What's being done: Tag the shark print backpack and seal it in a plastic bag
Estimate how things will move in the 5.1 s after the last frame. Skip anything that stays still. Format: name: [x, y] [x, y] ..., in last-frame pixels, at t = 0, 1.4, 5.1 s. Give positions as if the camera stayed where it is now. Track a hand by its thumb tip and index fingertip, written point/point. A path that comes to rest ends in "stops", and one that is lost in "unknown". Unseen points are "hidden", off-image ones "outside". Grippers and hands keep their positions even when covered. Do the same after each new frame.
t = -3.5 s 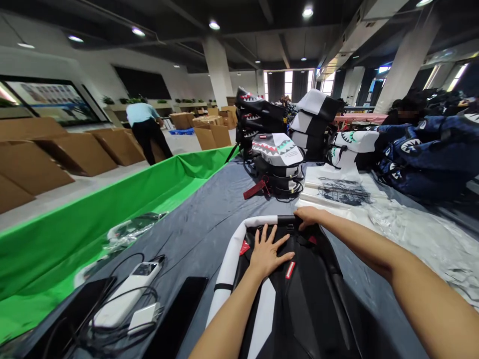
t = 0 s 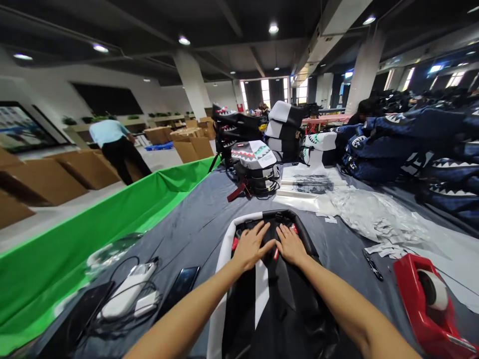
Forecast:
black and white shark print backpack: [269, 287] [267, 262] [285, 282]
clear plastic bag: hidden [300, 195] [282, 274]
left hand: [275, 245]/[272, 227] [275, 248]/[273, 229] [197, 318]/[206, 319]
right hand: [276, 243]/[277, 230] [306, 194]/[307, 198] unknown

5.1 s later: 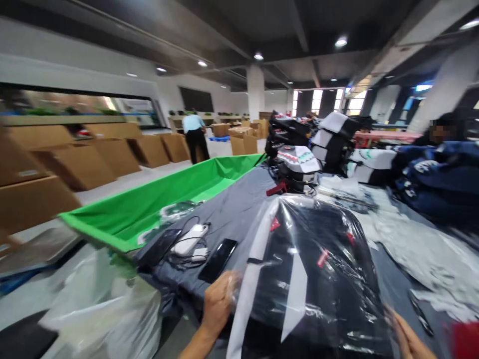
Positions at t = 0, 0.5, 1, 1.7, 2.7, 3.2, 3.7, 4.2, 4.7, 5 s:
black and white shark print backpack: [311, 289] hidden hidden [300, 240] [304, 240] [300, 239] stops
clear plastic bag: [311, 279] hidden hidden [290, 265] [294, 256] [301, 252] [297, 263] [300, 269] [294, 271] [304, 273]

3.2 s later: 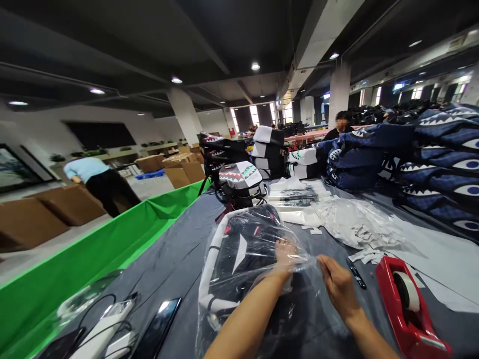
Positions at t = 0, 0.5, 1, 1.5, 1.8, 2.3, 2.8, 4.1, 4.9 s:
black and white shark print backpack: [247, 257] [242, 263] [242, 263] [242, 263] [242, 263] [242, 263] [242, 263] [242, 263] [248, 267]
clear plastic bag: [253, 269] [253, 283] [256, 288] [252, 293] [263, 289] [258, 287] stops
left hand: [297, 254]/[295, 249] outside/[319, 350] outside outside outside outside outside outside [241, 332]/[240, 340]
right hand: [319, 265]/[312, 264] [335, 323]/[340, 325] [337, 318]/[351, 329] [347, 320]/[354, 316] [322, 297]/[336, 317] [326, 298]/[327, 288] [342, 336]/[330, 330] [324, 284]/[325, 288] [329, 284]/[328, 286]

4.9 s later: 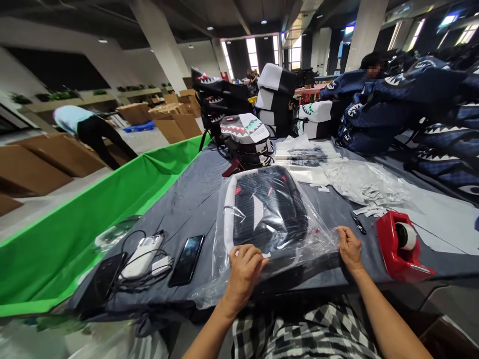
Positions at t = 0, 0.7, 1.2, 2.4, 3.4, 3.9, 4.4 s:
clear plastic bag: [269, 229] [266, 227] [260, 227] [269, 222] [275, 221] stops
left hand: [265, 257]/[264, 261] [271, 249]/[270, 256] [270, 250]/[268, 256] [270, 248]/[270, 253] [240, 255]/[239, 263] stops
right hand: [340, 229]/[336, 231] [419, 252]/[425, 259] [422, 254]/[421, 267] [291, 236]/[295, 224] unknown

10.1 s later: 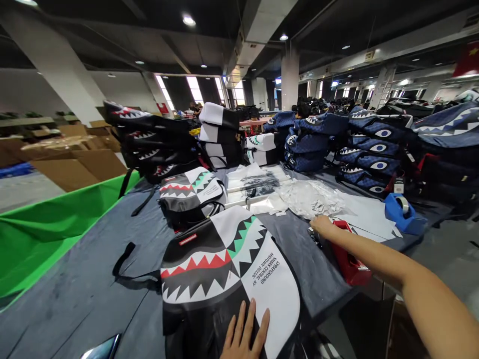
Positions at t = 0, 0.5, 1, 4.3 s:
black and white shark print backpack: hidden hidden [218, 307] [219, 277]
small white packet: hidden [312, 212] [225, 329] hidden
right hand: [312, 228]/[313, 228] [311, 214]/[312, 215] outside [302, 261]/[308, 254]

